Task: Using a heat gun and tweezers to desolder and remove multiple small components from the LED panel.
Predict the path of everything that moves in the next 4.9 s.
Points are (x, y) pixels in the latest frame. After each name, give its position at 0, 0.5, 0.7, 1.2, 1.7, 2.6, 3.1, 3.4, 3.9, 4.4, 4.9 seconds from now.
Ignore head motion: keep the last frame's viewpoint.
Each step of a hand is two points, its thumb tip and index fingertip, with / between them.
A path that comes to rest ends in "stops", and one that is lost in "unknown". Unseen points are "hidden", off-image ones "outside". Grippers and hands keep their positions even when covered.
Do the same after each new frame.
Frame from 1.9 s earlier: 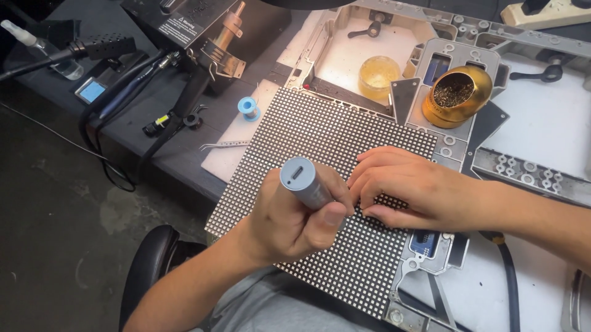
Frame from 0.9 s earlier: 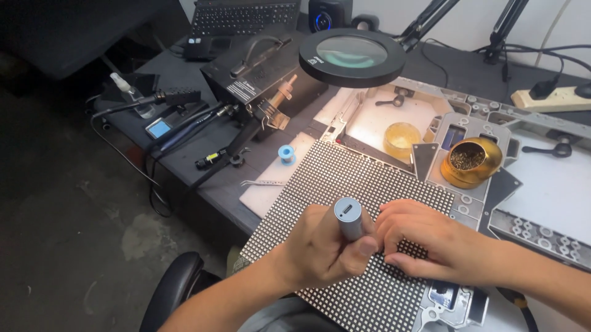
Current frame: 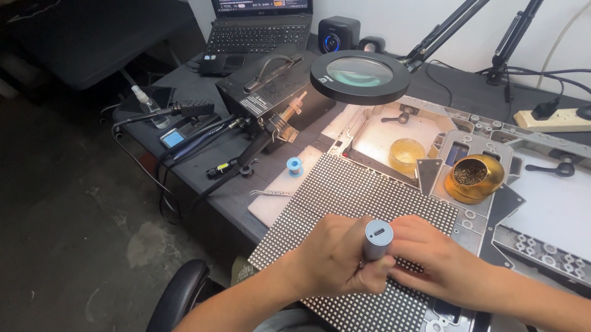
blue-grey electric screwdriver: (374, 247) (370, 248) (370, 250) (371, 252) (370, 256) (360, 276) (338, 267) (331, 283) (305, 259) (293, 273) (295, 274)
left hand: (387, 258)/(372, 248) (386, 258)/(379, 247) (385, 258)/(378, 248) (386, 260)/(381, 251) (386, 269)/(380, 252) (378, 293)/(382, 268) (360, 283)/(360, 257) (354, 300)/(356, 267) (320, 297)/(300, 282) (313, 304)/(298, 286) (311, 316)/(299, 298)
right hand: (385, 267)/(380, 261) (374, 271)/(376, 270) (375, 273)/(373, 268) (373, 273)/(374, 270) (374, 274)/(371, 274) (373, 276)/(379, 273) (367, 274)/(373, 271) (374, 268)/(380, 268) (381, 236)/(374, 233) (270, 142)/(280, 136) (272, 94)/(275, 98)

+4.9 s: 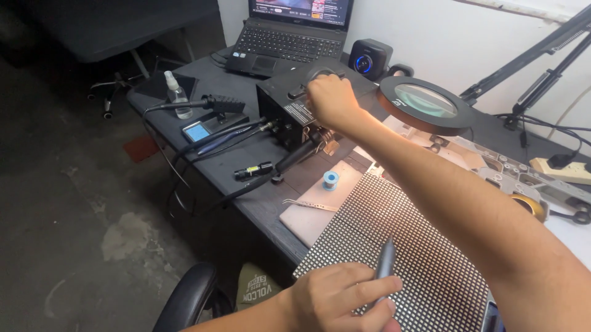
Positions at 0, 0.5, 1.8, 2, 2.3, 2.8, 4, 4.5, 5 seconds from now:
blue-grey electric screwdriver: (380, 284) (388, 286) (389, 290) (388, 291) (395, 286) (402, 286) (403, 248) (409, 238) (428, 256)
left hand: (403, 329)/(387, 309) (409, 327)/(395, 309) (411, 325)/(394, 302) (411, 323)/(395, 300) (419, 319)/(404, 291) (420, 316)/(412, 287) (430, 270)/(404, 207) (429, 257)/(417, 207) (448, 269)/(444, 249)
right hand: (316, 99)/(317, 104) (321, 100)/(313, 99) (385, 232)/(404, 224) (413, 298)/(418, 272) (425, 312)/(421, 284) (439, 288)/(428, 257) (435, 311)/(413, 276) (430, 311)/(409, 276) outside/(407, 283)

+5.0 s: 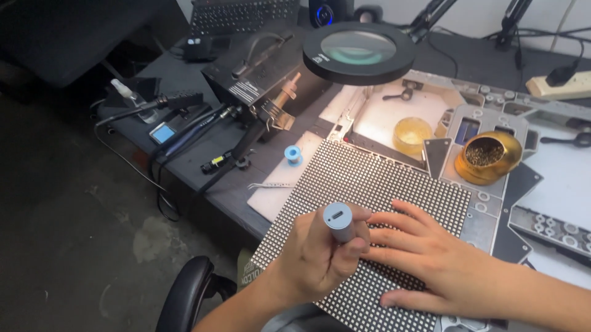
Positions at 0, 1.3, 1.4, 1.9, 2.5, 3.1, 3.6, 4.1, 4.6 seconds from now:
blue-grey electric screwdriver: (344, 231) (341, 237) (341, 237) (341, 241) (342, 241) (334, 251) (313, 256) (314, 292) (306, 265)
left hand: (359, 242)/(366, 218) (359, 254)/(363, 226) (358, 253)/(362, 226) (359, 258)/(363, 227) (362, 260)/(363, 227) (352, 267)/(357, 225) (331, 268)/(333, 230) (349, 299)/(316, 287) (319, 286)/(309, 285)
right hand: (380, 305)/(354, 254) (387, 329)/(352, 269) (386, 327)/(353, 268) (387, 329)/(350, 270) (387, 329)/(353, 272) (389, 330)/(355, 272) (388, 326)/(358, 267) (397, 260)/(395, 250) (416, 249)/(421, 243)

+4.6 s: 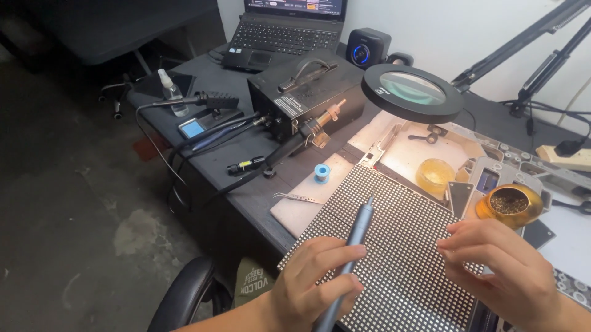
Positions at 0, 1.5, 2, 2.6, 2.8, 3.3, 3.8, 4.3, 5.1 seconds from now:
blue-grey electric screwdriver: (348, 261) (359, 267) (356, 264) (350, 250) (343, 240) (355, 250) (360, 249) (385, 261) (428, 291)
left hand: (358, 282)/(351, 279) (368, 298)/(354, 293) (361, 295)/(354, 288) (362, 267)/(348, 238) (359, 252)/(343, 218) (373, 264)/(374, 227) (376, 266)/(378, 226) (404, 279)/(413, 240) (422, 315)/(420, 296)
right hand: (444, 264)/(450, 260) (318, 87)/(307, 92) (305, 140)/(299, 140) outside/(398, 294) outside/(398, 277) outside/(390, 266) outside/(385, 269) outside/(388, 282) (391, 306)/(400, 307)

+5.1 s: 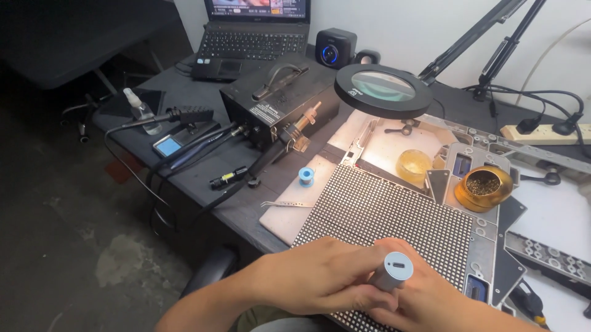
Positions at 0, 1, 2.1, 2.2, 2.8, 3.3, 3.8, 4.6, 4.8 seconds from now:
blue-grey electric screwdriver: (388, 277) (392, 277) (393, 280) (393, 280) (391, 278) (391, 278) (390, 271) (370, 265) (365, 261)
left hand: (383, 301)/(383, 283) (383, 292)/(418, 248) (381, 291)/(418, 254) (381, 290)/(417, 252) (380, 290)/(417, 251) (382, 292)/(415, 251) (379, 297)/(410, 235) (373, 296)/(373, 271) (370, 295)/(373, 266)
right hand: (364, 296)/(372, 295) (369, 298)/(363, 284) (372, 303)/(363, 277) (372, 304)/(362, 279) (371, 301)/(362, 279) (372, 299)/(363, 279) (371, 297)/(361, 278) stops

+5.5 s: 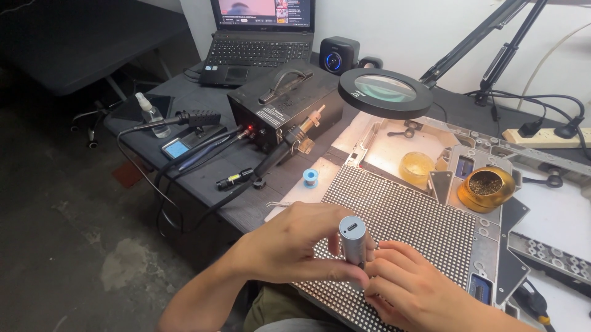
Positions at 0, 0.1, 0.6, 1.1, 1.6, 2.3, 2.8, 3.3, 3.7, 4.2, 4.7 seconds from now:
blue-grey electric screwdriver: (355, 251) (355, 252) (343, 249) (339, 274) (330, 276) (348, 238) (400, 262) (401, 268) (426, 293) (427, 294) (430, 300)
left hand: (362, 284)/(365, 255) (362, 287)/(364, 253) (356, 281)/(357, 260) (351, 301)/(355, 282) (339, 297)/(342, 275) (361, 263)/(362, 226) (410, 301)/(414, 218) (412, 301)/(416, 228) (429, 327)/(454, 266) (433, 321)/(454, 275) (434, 323)/(462, 293)
right hand: (364, 292)/(365, 289) (366, 291)/(368, 290) (374, 273)/(384, 270) (304, 127)/(312, 130) (290, 108)/(294, 100) (378, 262)/(370, 247) outside/(407, 302) (396, 331)/(399, 305) outside/(392, 306) (401, 330)/(394, 308) (405, 325)/(390, 310)

